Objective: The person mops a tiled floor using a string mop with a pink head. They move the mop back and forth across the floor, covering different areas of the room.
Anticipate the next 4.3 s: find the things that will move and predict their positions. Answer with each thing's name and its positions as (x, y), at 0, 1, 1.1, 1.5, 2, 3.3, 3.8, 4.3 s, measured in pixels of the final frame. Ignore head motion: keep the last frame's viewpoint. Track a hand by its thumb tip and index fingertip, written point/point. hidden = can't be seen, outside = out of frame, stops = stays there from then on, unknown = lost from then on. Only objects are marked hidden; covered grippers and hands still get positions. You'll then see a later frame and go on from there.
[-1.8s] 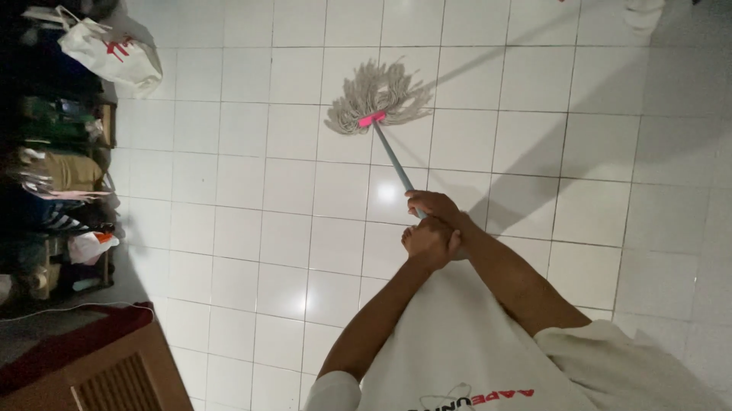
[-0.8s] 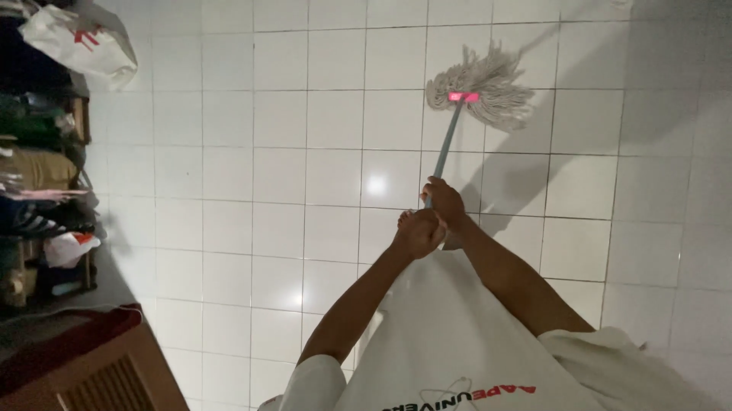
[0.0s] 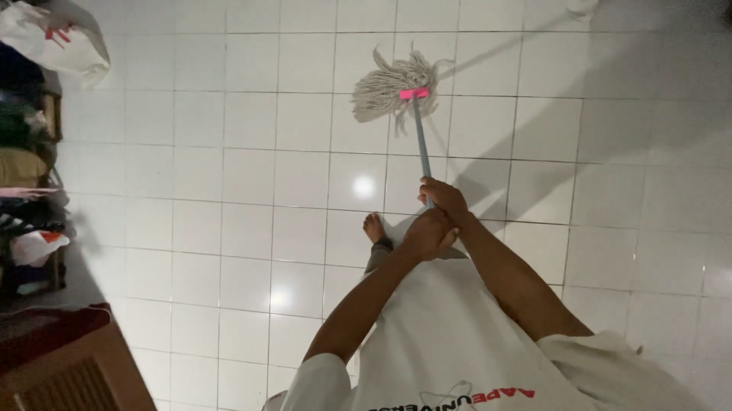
string mop with pink head and gray handle: (414, 95) (364, 146) (346, 166) (387, 166) (445, 171) (430, 168) (378, 271) (403, 293)
left hand: (458, 227)/(444, 239) (442, 265)/(436, 281) (442, 271)/(437, 285) (481, 277)/(469, 287) (483, 283)/(470, 296) (545, 259)/(535, 266) (518, 313)/(522, 323) (558, 328)/(553, 328)
right hand: (419, 196)/(428, 202) (398, 251)/(405, 249) (395, 259)/(401, 256) (432, 253)/(436, 250) (444, 260)/(450, 257) (477, 235)/(484, 232) (462, 317)/(451, 302) (492, 303)/(486, 297)

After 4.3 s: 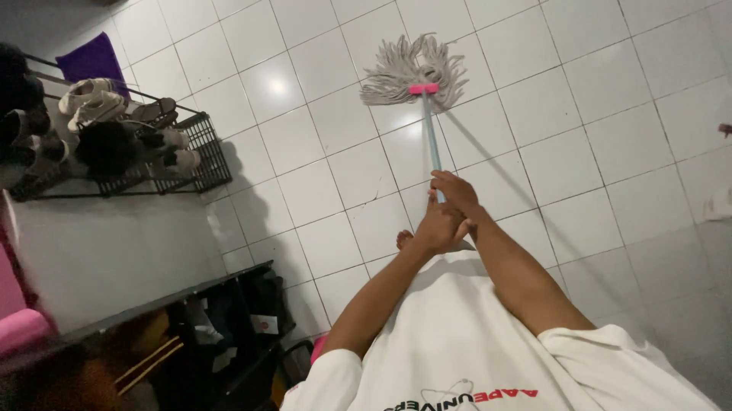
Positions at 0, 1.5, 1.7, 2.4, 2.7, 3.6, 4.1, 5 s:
string mop with pink head and gray handle: (423, 90) (376, 138) (433, 122) (342, 185) (315, 235) (355, 216) (278, 317) (336, 216)
left hand: (472, 220)/(460, 228) (456, 254)/(442, 263) (493, 238)/(480, 254) (443, 282)/(446, 298) (438, 297)/(439, 308) (409, 310)/(413, 325) (404, 359)/(416, 372) (454, 273)/(461, 284)
right hand: (434, 197)/(436, 190) (409, 222)/(418, 221) (444, 211)/(451, 210) (419, 260)/(409, 262) (401, 287)/(401, 279) (396, 276)/(397, 272) (391, 330)/(385, 330) (423, 261)/(424, 258)

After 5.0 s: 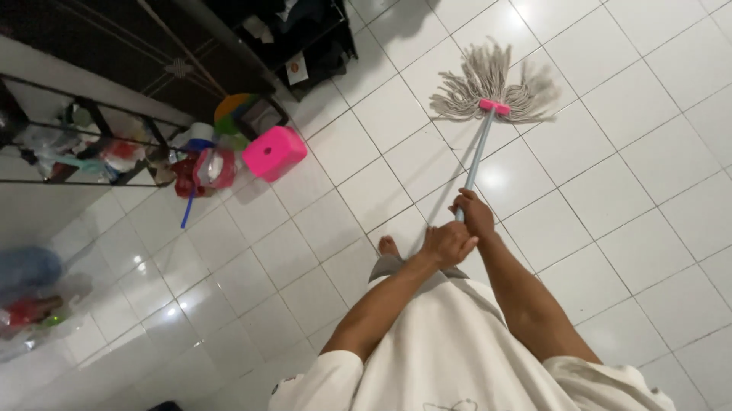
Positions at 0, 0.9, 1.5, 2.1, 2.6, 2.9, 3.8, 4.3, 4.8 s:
string mop with pink head and gray handle: (494, 107) (306, 157) (423, 159) (322, 190) (398, 186) (492, 192) (366, 277) (470, 272) (430, 292)
left hand: (477, 238)/(459, 248) (377, 268)/(376, 283) (424, 284)/(415, 290) (370, 322)/(370, 335) (467, 311)/(462, 321) (509, 328)/(496, 340) (462, 387)/(462, 397) (509, 405)/(498, 410) outside
right hand: (451, 210)/(453, 210) (357, 246)/(361, 243) (411, 252)/(408, 253) (368, 283)/(357, 280) (424, 274)/(429, 268) (471, 275)/(474, 274) (420, 348)/(422, 341) (472, 344)/(472, 340) (440, 361)/(437, 356)

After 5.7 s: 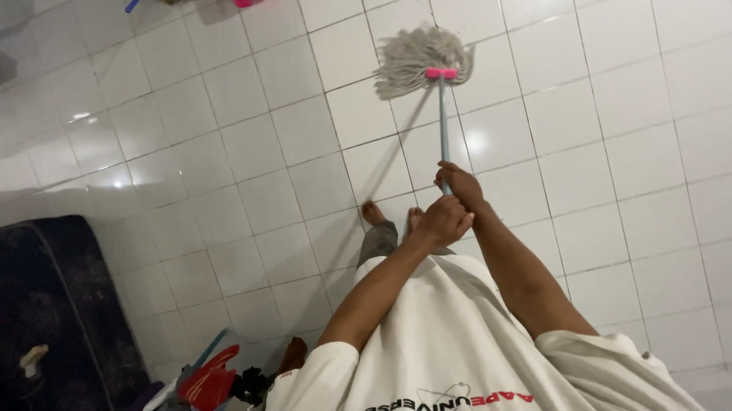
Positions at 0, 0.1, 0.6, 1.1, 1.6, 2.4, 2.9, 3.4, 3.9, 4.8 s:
string mop with pink head and gray handle: (440, 74) (461, 81) (391, 116) (326, 161) (423, 177) (334, 200) (443, 201) (441, 219) (351, 225) (450, 307)
left hand: (474, 216)/(458, 227) (475, 218)/(458, 229) (407, 242)/(396, 257) (407, 281)/(399, 289) (426, 312)/(413, 317) (408, 319)/(400, 332) (488, 376)/(464, 364) (429, 358)/(408, 360) (341, 374)/(318, 373) (371, 390)/(352, 371)
right hand: (436, 183)/(437, 181) (441, 185)/(443, 184) (389, 214)/(386, 215) (366, 247)/(371, 243) (410, 262)/(411, 260) (364, 277)/(371, 273) (440, 281)/(445, 279) (410, 284)/(414, 279) (331, 288)/(340, 291) (382, 297)/(386, 306)

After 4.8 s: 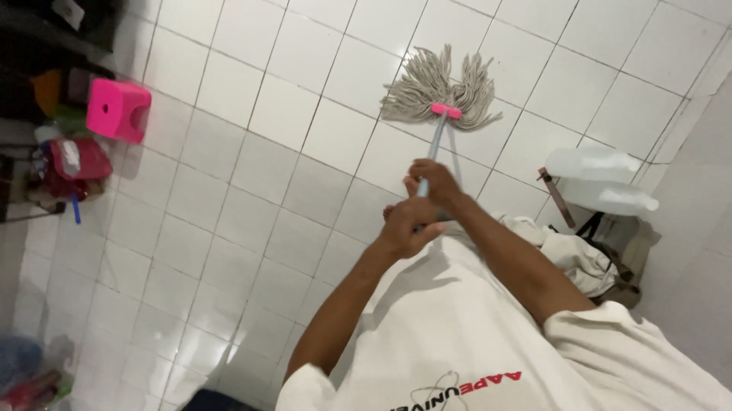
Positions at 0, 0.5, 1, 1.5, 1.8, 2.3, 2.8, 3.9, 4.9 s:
string mop with pink head and gray handle: (446, 112) (417, 80) (480, 121) (394, 102) (399, 122) (448, 216) (393, 192) (354, 248) (346, 298)
left hand: (447, 227)/(423, 234) (423, 212)/(401, 228) (414, 234)/(396, 239) (324, 220)/(312, 233) (331, 247)/(318, 254) (362, 322)/(340, 312) (285, 271)/(265, 265) (231, 288)/(218, 270) (226, 338)/(215, 316)
right hand: (404, 179)/(415, 183) (384, 179)/(399, 183) (408, 188)/(413, 194) (332, 176)/(341, 181) (343, 190)/(353, 197) (381, 246)/(381, 254) (322, 208)/(331, 217) (295, 229)/(296, 237) (288, 273)/(281, 284)

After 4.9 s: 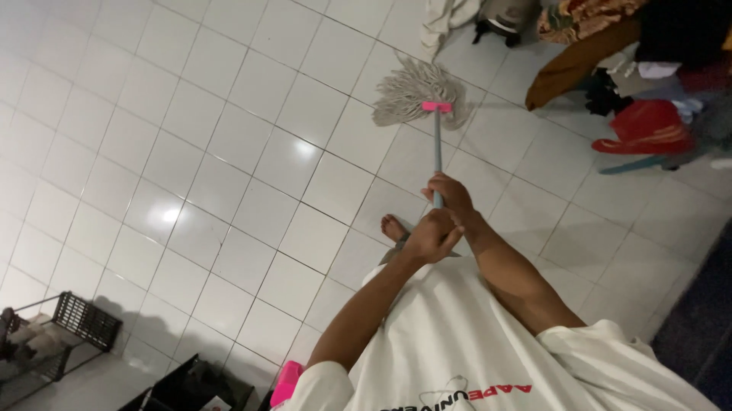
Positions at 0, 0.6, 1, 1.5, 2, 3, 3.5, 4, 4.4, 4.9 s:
string mop with pink head and gray handle: (437, 107) (473, 113) (406, 120) (488, 126) (510, 141) (436, 180) (396, 216) (326, 238) (387, 230) (440, 228)
left hand: (464, 225)/(445, 244) (481, 234)/(457, 248) (462, 240)/(444, 261) (521, 260)/(493, 271) (501, 254)/(479, 269) (470, 304)/(451, 311) (420, 338)/(409, 351) (404, 364)/(400, 371) (456, 355)/(446, 360) (481, 346)/(466, 356)
right hand: (422, 187)/(435, 198) (438, 193)/(450, 199) (408, 209)/(423, 208) (467, 209)/(478, 218) (461, 213)/(474, 219) (432, 251)/(443, 253) (391, 282)/(404, 282) (374, 298)/(383, 293) (413, 288)/(425, 288) (435, 294)/(448, 294)

